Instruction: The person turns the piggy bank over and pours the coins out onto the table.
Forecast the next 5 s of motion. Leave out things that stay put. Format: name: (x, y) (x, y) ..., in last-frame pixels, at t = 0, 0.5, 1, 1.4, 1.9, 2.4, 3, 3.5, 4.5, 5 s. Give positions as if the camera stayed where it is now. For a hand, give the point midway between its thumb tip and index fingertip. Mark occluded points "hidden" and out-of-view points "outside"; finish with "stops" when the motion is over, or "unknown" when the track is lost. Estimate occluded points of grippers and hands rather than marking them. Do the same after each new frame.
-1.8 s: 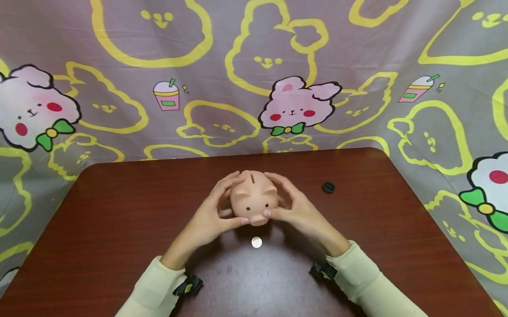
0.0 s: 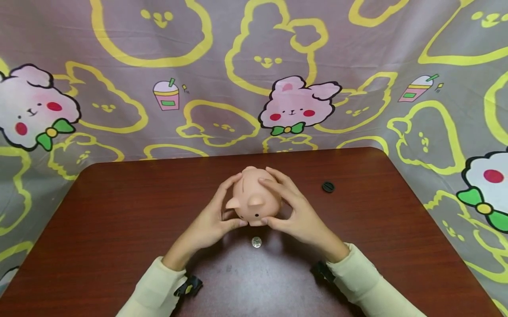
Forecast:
right hand: (260, 201) (257, 202) (266, 189) (265, 193) (265, 193) (260, 203) (261, 204) (263, 198) (262, 195) (255, 207)

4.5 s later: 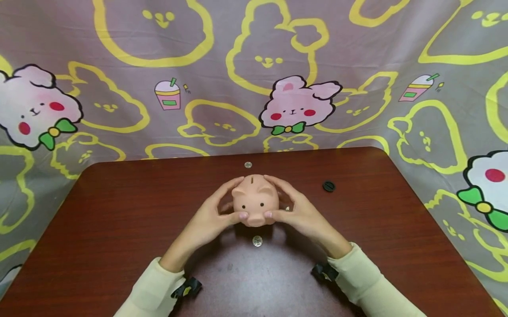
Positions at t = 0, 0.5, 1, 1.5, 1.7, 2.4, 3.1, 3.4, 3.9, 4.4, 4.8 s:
right hand: (263, 195) (256, 205) (264, 191) (263, 196) (263, 197) (261, 197) (256, 204) (259, 199) (269, 185) stops

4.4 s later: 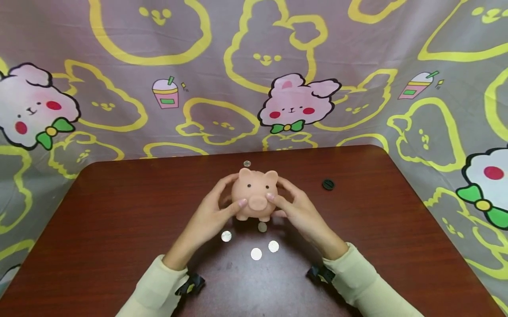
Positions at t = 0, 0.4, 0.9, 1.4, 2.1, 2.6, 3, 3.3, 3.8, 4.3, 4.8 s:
pink piggy bank: (254, 194) (254, 191) (250, 191) (251, 193) (255, 188) (258, 198) (260, 201) (262, 204) (257, 190) (253, 189) (256, 185)
left hand: (244, 188) (242, 190) (241, 193) (241, 194) (244, 189) (246, 193) (247, 199) (250, 205) (247, 194) (241, 192) (243, 183)
right hand: (267, 186) (265, 186) (257, 196) (254, 199) (266, 187) (267, 189) (267, 192) (264, 201) (267, 191) (256, 204) (270, 180)

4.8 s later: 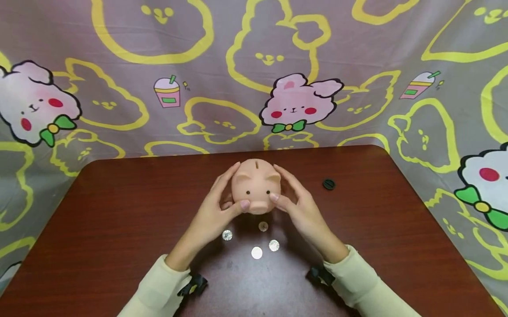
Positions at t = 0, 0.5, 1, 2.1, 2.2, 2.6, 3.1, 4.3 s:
pink piggy bank: (256, 186) (257, 193) (259, 187) (254, 188) (255, 188) (256, 193) (251, 198) (210, 209)
left hand: (244, 183) (248, 185) (248, 187) (244, 192) (244, 191) (246, 193) (243, 196) (203, 207)
right hand: (271, 181) (272, 184) (274, 183) (266, 192) (266, 191) (267, 190) (261, 194) (219, 204)

